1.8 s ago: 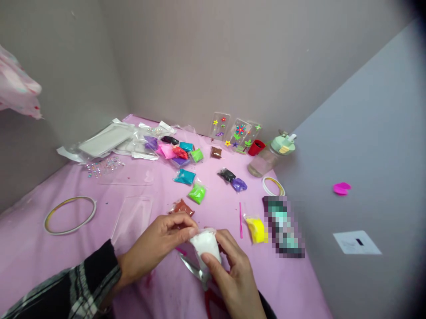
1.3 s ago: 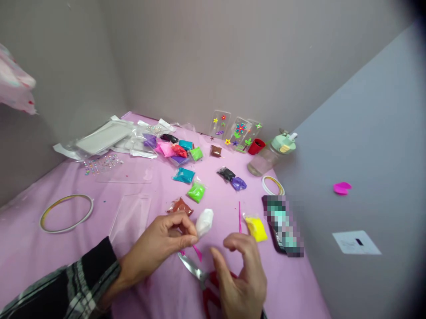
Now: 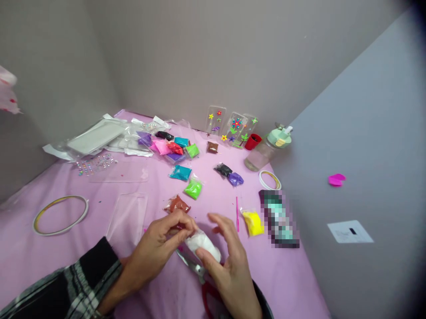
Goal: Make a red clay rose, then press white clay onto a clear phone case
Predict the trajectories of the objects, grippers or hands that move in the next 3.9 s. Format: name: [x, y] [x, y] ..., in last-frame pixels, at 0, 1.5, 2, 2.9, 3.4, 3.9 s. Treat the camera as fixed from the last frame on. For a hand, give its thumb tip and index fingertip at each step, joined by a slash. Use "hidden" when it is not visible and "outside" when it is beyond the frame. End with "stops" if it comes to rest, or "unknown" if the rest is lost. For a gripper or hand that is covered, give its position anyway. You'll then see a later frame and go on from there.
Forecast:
white clay packet: [203, 245] [206, 240] [205, 241] [200, 239] [203, 235] [204, 240]
left hand: [192, 229]/[194, 235] [192, 236]/[196, 235] [186, 233]/[191, 235] [180, 226]/[184, 233] [182, 221]/[198, 223] [189, 228]/[195, 234]
right hand: [203, 244]/[207, 223] [208, 232]/[209, 232] [204, 231]/[205, 233] [198, 238]/[198, 237] [211, 230]/[211, 229] [207, 232]/[206, 228]

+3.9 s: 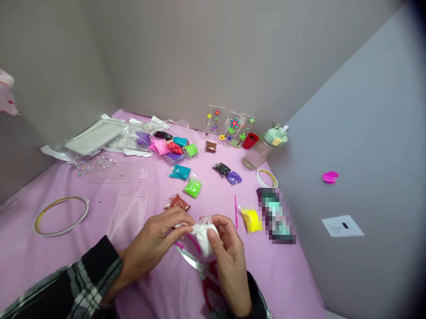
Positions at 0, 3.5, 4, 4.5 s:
white clay packet: [204, 237] [223, 198] stops
left hand: [190, 226]/[196, 231] [202, 217]/[216, 204] [207, 227]/[235, 232] [138, 253]/[151, 251]
right hand: [208, 229]/[206, 225] [162, 261]/[167, 223] [181, 247]/[196, 208] [126, 272]/[130, 260]

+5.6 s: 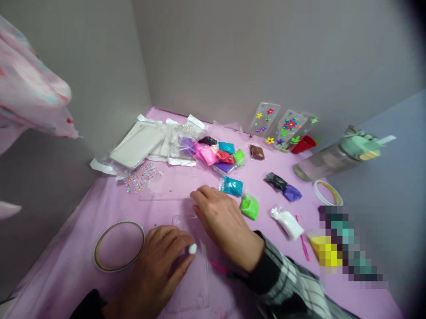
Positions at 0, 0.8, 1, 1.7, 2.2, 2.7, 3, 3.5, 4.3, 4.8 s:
small piece of white clay: [192, 249] [194, 253] [194, 252] [189, 264] [192, 253] [177, 240] stops
clear phone case: [168, 186] [168, 186] [168, 187] [228, 236] [199, 244] [182, 251] [178, 248] [172, 262] [177, 251] [178, 247]
left hand: [190, 250]/[196, 248] [191, 252]/[200, 253] [195, 255]/[198, 255] [192, 266]/[197, 264] [192, 254]/[205, 241] unknown
right hand: [198, 205]/[194, 206] [188, 200]/[185, 176] [188, 202]/[187, 181] [240, 263]/[245, 224] [221, 276]/[229, 231] [210, 279]/[210, 237] [204, 269]/[199, 234] [216, 252]/[212, 253] [208, 242]/[204, 235] [211, 243]/[207, 245]

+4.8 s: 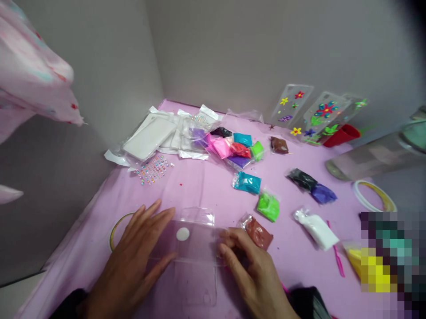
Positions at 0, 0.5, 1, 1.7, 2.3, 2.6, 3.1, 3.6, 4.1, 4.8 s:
small piece of white clay: [183, 234] [196, 270] [211, 314] outside [223, 300] [219, 285] [207, 249] [193, 244] [196, 242] [197, 243]
clear phone case: [186, 244] [208, 282] outside outside [228, 309] [212, 295] [149, 203] [157, 188] stops
left hand: [170, 249]/[174, 216] [193, 278]/[182, 273] outside/[185, 303] outside/[200, 306] [210, 301]/[191, 289] [199, 277]/[185, 271] [151, 210]/[145, 192] [184, 246]/[189, 241] [187, 248]/[193, 241] [189, 250]/[194, 240]
right hand: [223, 244]/[218, 245] [236, 256]/[214, 259] outside outside/[219, 308] [243, 314]/[222, 288] [227, 295]/[219, 270] [208, 250]/[206, 242] [196, 244]/[186, 237] [199, 241]/[189, 232] [199, 242]/[188, 231]

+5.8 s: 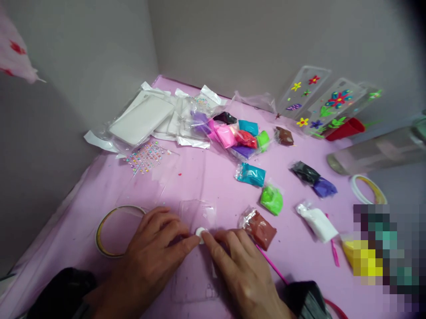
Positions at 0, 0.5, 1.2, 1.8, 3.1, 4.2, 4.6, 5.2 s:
left hand: [185, 244]/[200, 242] [193, 244]/[201, 242] [193, 242]/[199, 232] [195, 244]/[202, 229] [193, 241]/[202, 224] [190, 240]/[201, 226] [192, 243]/[202, 225] [183, 236]/[194, 224]
right hand: [221, 257]/[202, 231] [214, 248]/[201, 236] [209, 249]/[197, 238] [207, 244]/[201, 234] [206, 244]/[200, 233] [204, 244]/[201, 235] [207, 248]/[203, 232] outside/[194, 250]

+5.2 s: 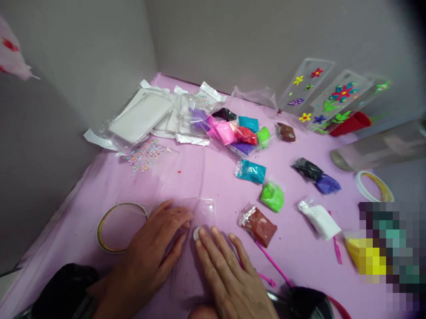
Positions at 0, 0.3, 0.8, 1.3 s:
left hand: [182, 233]/[193, 220] [182, 233]/[192, 219] [181, 236]/[195, 228] [184, 237]/[199, 236]
right hand: outside/[194, 246] [181, 311]/[193, 240] [192, 299]/[197, 239] [201, 280]/[200, 241]

